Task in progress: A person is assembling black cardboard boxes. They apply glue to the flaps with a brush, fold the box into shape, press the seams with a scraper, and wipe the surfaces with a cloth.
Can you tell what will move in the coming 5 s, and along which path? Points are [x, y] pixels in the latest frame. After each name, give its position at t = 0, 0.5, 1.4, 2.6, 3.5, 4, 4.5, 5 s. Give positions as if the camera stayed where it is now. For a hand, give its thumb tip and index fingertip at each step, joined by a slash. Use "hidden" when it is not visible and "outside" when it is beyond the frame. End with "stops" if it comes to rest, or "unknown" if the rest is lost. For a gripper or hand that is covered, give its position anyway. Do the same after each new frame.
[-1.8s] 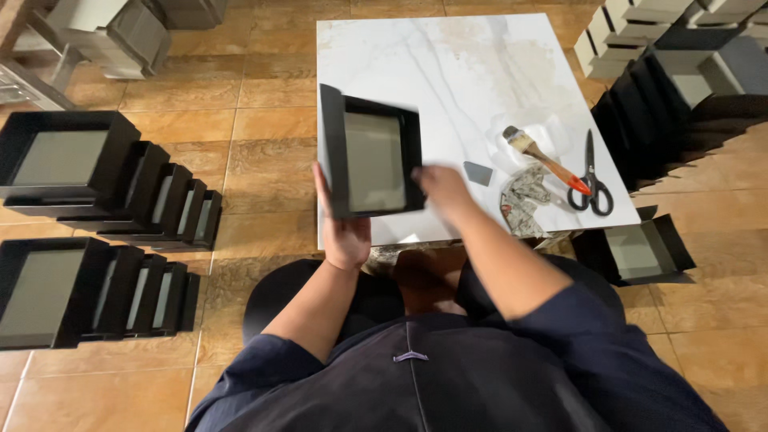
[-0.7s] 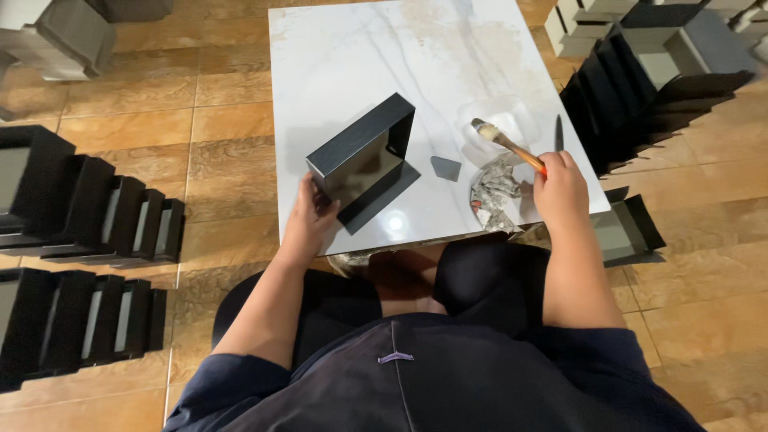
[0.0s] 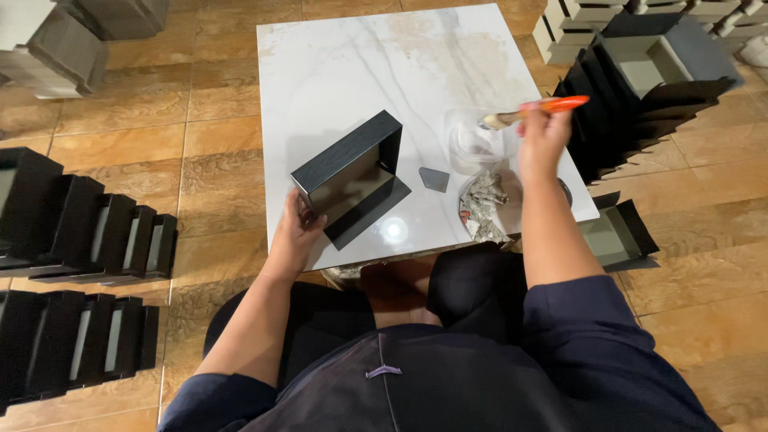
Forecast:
glue brush with orange-tipped handle: [533, 112] [490, 119] [369, 200] [364, 193] [356, 237] [368, 195] [365, 186] [363, 197]
right hand: [533, 107]/[539, 104] [489, 114]/[493, 114] [357, 196]/[360, 204] [360, 185]/[357, 189] [348, 235]/[347, 223] [353, 206]/[362, 194] [359, 207]/[360, 194] [358, 212]/[362, 200]

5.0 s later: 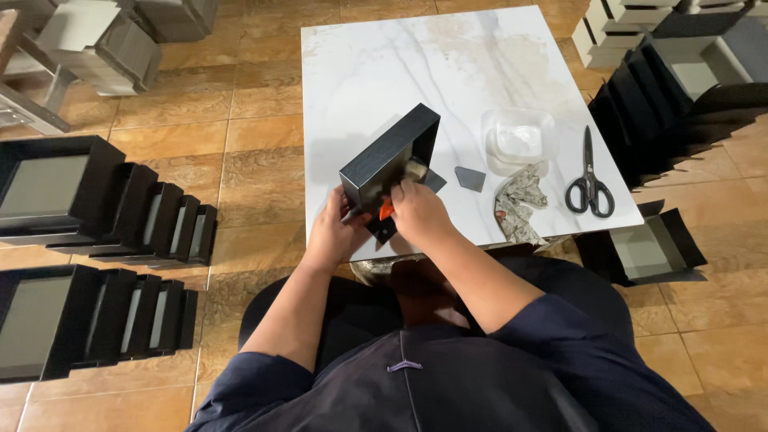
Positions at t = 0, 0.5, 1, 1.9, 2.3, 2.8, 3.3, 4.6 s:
black cardboard box: [389, 166] [392, 167] [392, 168] [390, 166] [391, 166] [393, 164] [391, 166] [391, 184]
glue brush with orange-tipped handle: [400, 192] [445, 166] [422, 188] [437, 181] [431, 187] [421, 172] [402, 234] [519, 160]
left hand: [373, 216]/[351, 186] [372, 217]/[350, 186] [372, 215]/[349, 185] [373, 215]/[349, 185] [372, 216]/[348, 185] [371, 215]/[348, 185] [373, 216]/[351, 186] [388, 229]/[391, 227]
right hand: [394, 206]/[398, 194] [439, 168]/[435, 171] [420, 179]/[415, 185] [432, 173]/[430, 180] [425, 177]/[420, 183] [415, 172]/[414, 185] [397, 232]/[395, 228] [495, 168]/[478, 174]

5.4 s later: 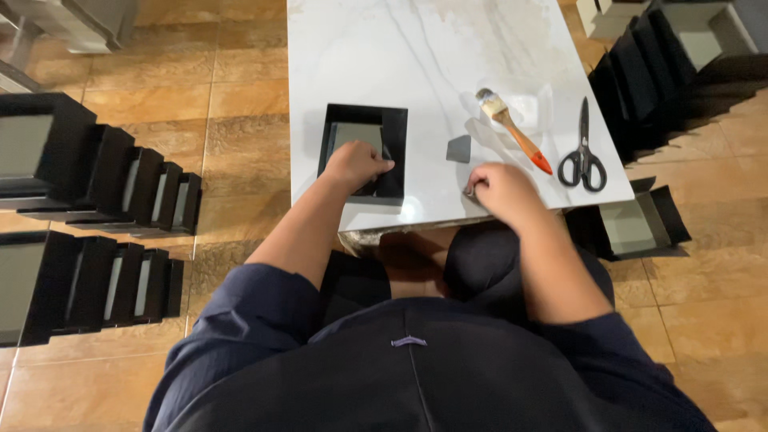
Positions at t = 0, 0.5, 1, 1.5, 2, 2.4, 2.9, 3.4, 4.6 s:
patterned cloth rag: [473, 191] [430, 192] [386, 172] [384, 192] [387, 117] [385, 171] [388, 183] [391, 113] [387, 185]
left hand: [389, 167]/[378, 174] [390, 167]/[382, 175] [393, 167]/[384, 174] [394, 168]/[382, 175] [393, 168]/[381, 174] [395, 167]/[382, 173] [396, 167]/[383, 171] [388, 176]/[374, 159] [380, 185]/[380, 148]
right hand: [478, 188]/[472, 192] [430, 195]/[434, 184] [404, 167]/[403, 171] [410, 183]/[406, 187] [402, 119]/[400, 117] [410, 174]/[404, 177] [417, 184]/[408, 183] [405, 118]/[398, 114] [413, 193]/[407, 192]

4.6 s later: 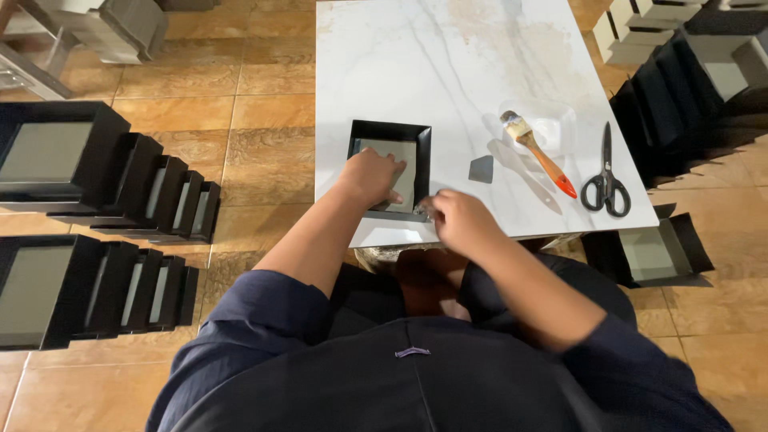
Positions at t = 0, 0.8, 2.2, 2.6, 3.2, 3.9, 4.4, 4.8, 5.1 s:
patterned cloth rag: [426, 208] [425, 191] [434, 204] [423, 141] [425, 179] [426, 188] [428, 207] [468, 188] [447, 204]
left hand: [401, 203]/[403, 167] [391, 191]/[396, 169] [390, 186]/[399, 169] [400, 202]/[402, 168] [401, 198]/[401, 163] [399, 196]/[402, 163] [397, 199]/[397, 167] [402, 181]/[399, 166] [432, 218]/[429, 199]
right hand: [435, 213]/[430, 211] [427, 200]/[419, 193] [445, 206]/[436, 203] [431, 143]/[429, 144] [433, 184]/[433, 182] [436, 191]/[430, 189] [431, 209]/[427, 206] [466, 183]/[473, 171] [454, 203]/[468, 201]

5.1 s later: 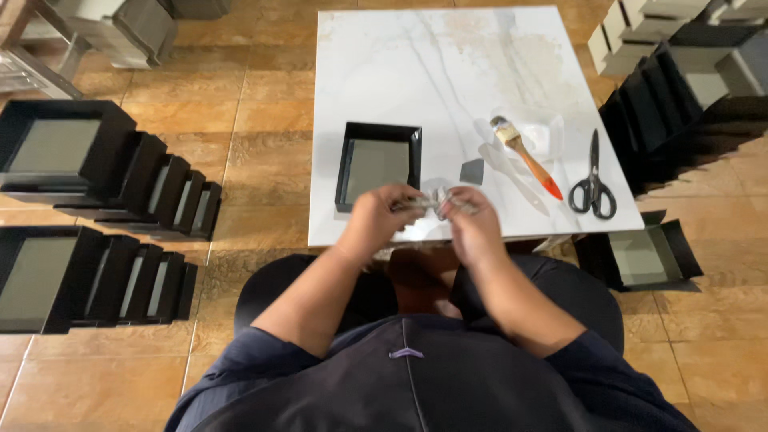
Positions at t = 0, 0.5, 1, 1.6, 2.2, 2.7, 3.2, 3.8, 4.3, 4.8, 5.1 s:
black cardboard box: [379, 166] [379, 166] [371, 160] [401, 154] [402, 151] [398, 154] [401, 153] [402, 146] stops
patterned cloth rag: [434, 203] [425, 234] [456, 197] [440, 212] [402, 191] [405, 180] [415, 167] [419, 153] hidden hidden hidden
left hand: [420, 215]/[417, 197] [423, 221]/[417, 222] [327, 174]/[319, 174] [389, 203]/[357, 167] [388, 202]/[361, 166] [384, 206]/[358, 170] [384, 207]/[359, 171] [387, 204]/[358, 167] [390, 201]/[363, 166] stops
right hand: [442, 202]/[455, 201] [424, 246]/[421, 226] [455, 218]/[466, 218] [437, 218]/[440, 212] [410, 199]/[408, 202] [419, 192]/[415, 190] [419, 185]/[419, 186] [422, 176]/[426, 164] [417, 174]/[419, 167] [409, 184]/[415, 167] [425, 171]/[425, 146]

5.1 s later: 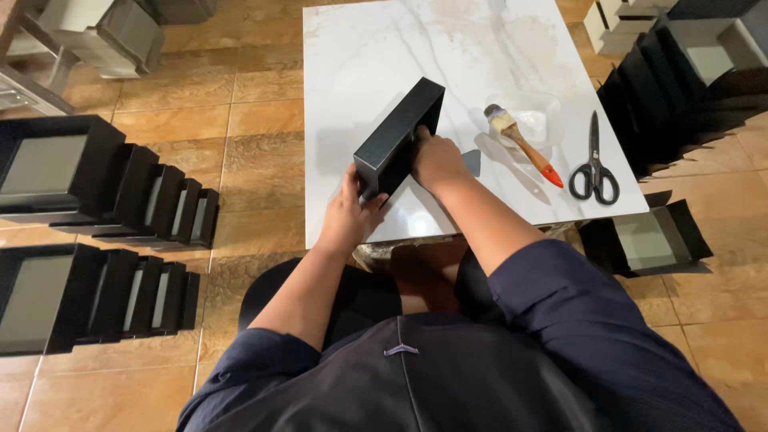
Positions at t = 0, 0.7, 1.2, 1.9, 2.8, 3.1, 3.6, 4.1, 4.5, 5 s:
patterned cloth rag: hidden hidden hidden hidden hidden hidden hidden [407, 174] [395, 189] [384, 189]
left hand: [388, 198]/[361, 165] [365, 142]/[377, 128] [361, 143]/[386, 135] stops
right hand: [422, 165]/[422, 139] [401, 185]/[405, 183] [380, 206]/[379, 207] [417, 169]/[416, 160] [415, 175]/[421, 176] [411, 172]/[415, 154] [423, 167]/[426, 152] [412, 204]/[409, 198] [394, 206]/[393, 205] [385, 198]/[379, 204]

